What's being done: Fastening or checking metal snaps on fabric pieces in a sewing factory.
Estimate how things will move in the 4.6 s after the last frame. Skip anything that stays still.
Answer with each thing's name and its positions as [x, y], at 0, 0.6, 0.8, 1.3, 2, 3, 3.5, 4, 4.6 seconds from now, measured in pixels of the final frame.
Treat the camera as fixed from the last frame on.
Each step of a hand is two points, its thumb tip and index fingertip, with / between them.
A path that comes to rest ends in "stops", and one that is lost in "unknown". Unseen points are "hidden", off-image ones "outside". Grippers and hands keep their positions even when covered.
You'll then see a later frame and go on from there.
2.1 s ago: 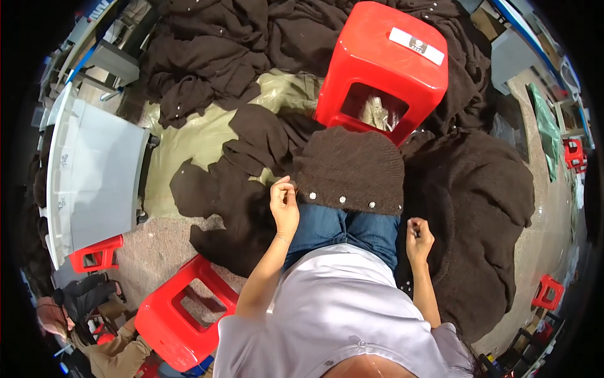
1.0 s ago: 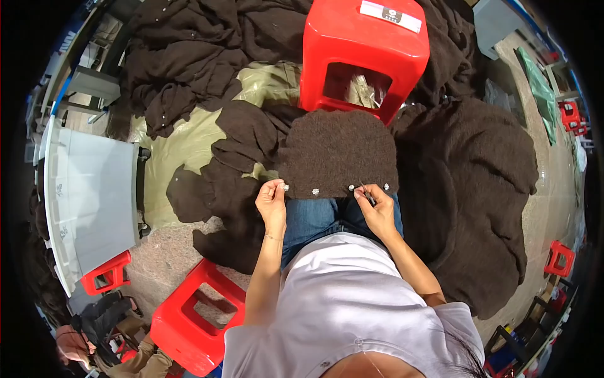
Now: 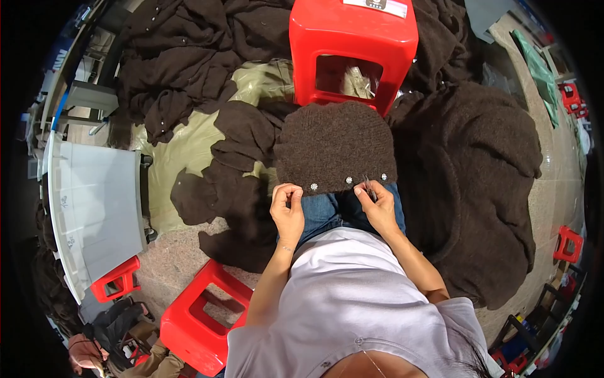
small metal thread snips: [370, 190] [366, 192] [350, 193] [350, 191] [386, 189] [376, 186] [399, 179] [322, 193] [320, 195]
left hand: [302, 190]/[300, 190] [342, 191]/[339, 188] [341, 191]/[339, 191] [342, 193]/[340, 194] [373, 183]/[372, 181] [369, 184]/[369, 185] [293, 201]/[293, 204] [285, 185]/[285, 180] [282, 191]/[281, 192]
right hand: [357, 189]/[358, 190] [373, 187]/[358, 204] [360, 191]/[352, 212] [356, 190]/[352, 209] [396, 187]/[380, 207] [384, 180]/[376, 203] [392, 178]/[379, 187] [310, 192]/[309, 188] [311, 197]/[310, 191]

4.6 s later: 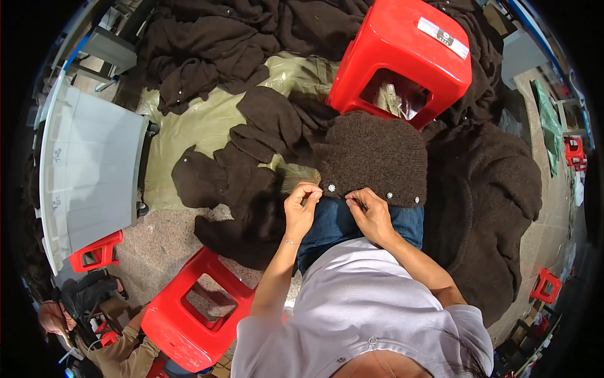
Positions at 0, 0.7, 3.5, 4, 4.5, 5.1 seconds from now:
small metal thread snips: [361, 203] [337, 200] hidden [468, 251] [388, 214] [385, 221]
brown knit cardigan with buttons: [372, 161] [376, 159] hidden [460, 200] stops
brown knit cardigan with buttons: [241, 236] [241, 236] [241, 236] [241, 236] [265, 234] [258, 222]
left hand: [319, 192]/[319, 193] [327, 199]/[327, 199] [575, 140]/[586, 165] [396, 146]/[397, 137] [289, 262]/[281, 263] [308, 231]/[304, 232]
right hand: [351, 203]/[351, 197] [344, 198]/[342, 220] outside [457, 253]/[451, 254] [373, 217]/[373, 219] [371, 221]/[372, 223]

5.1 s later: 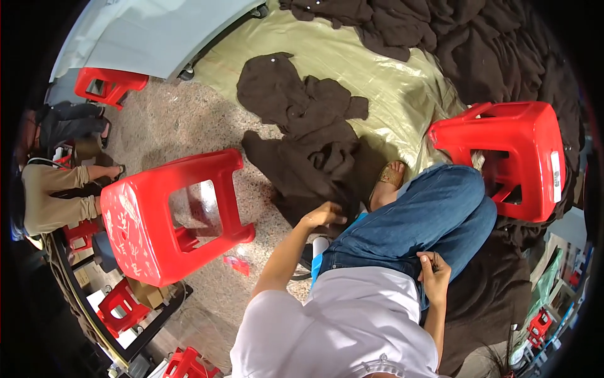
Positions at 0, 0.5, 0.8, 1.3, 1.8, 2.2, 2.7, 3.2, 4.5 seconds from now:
small metal thread snips: [433, 264] [431, 268] [461, 278] [517, 296] [500, 350] [485, 323] [509, 313] [565, 173] [459, 201]
brown knit cardigan with buttons: [311, 175] [312, 174] [340, 179] [425, 217] [452, 243] [441, 225] [446, 229] [498, 140] [467, 177]
left hand: [342, 216]/[335, 213] [331, 172]/[322, 165] [388, 199]/[388, 190] [364, 210]/[358, 189] [386, 187]/[376, 162] [382, 157]/[384, 148] [343, 204]/[358, 198] [431, 98]/[425, 84] [406, 186]/[417, 166]
right hand: [423, 256]/[419, 256] [423, 258]/[419, 258] [425, 232]/[437, 212] [510, 275]/[516, 274] [506, 339]/[509, 333] [488, 312]/[490, 309] [508, 300]/[513, 295] [547, 178]/[560, 132] [462, 208]/[468, 200]

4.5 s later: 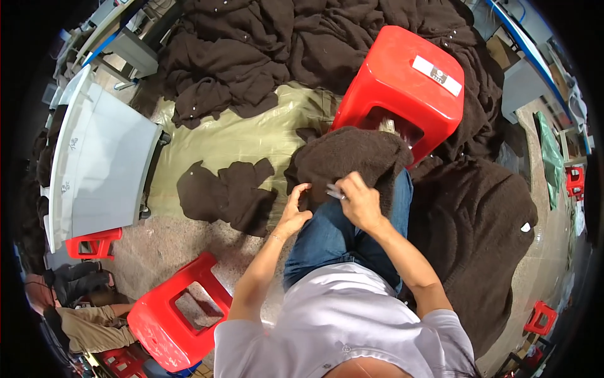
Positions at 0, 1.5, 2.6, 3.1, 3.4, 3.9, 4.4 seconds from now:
small metal thread snips: [336, 192] [426, 227] [381, 224] [383, 224] [383, 224] [383, 224] [375, 224]
brown knit cardigan with buttons: [349, 163] [362, 182] stops
left hand: [311, 206]/[309, 186] [307, 211]/[307, 206] [314, 198]/[311, 189] [304, 195]/[302, 193] [298, 195]/[298, 196] [305, 195]/[302, 185] [312, 197]/[311, 194]
right hand: [347, 194]/[341, 186] [424, 225]/[426, 212] [375, 219]/[373, 212] [376, 219]/[374, 213] [377, 218]/[374, 213] [376, 219]/[374, 213] [367, 216]/[360, 216]

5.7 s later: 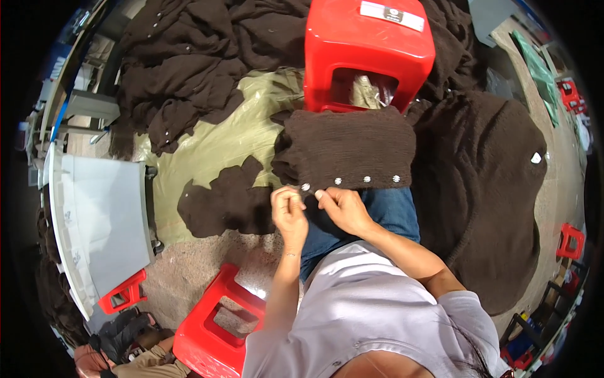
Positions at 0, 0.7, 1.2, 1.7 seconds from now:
small metal thread snips: [321, 196] [361, 206] [384, 197] [384, 185]
brown knit cardigan with buttons: [346, 149] [351, 147] [354, 148] [359, 146]
left hand: [293, 194]/[295, 196] [337, 185]/[329, 178] [313, 181]/[312, 181] [350, 184]/[351, 173]
right hand: [319, 196]/[326, 207] [354, 208]/[357, 214] [373, 196]/[370, 203] [371, 184]/[376, 197]

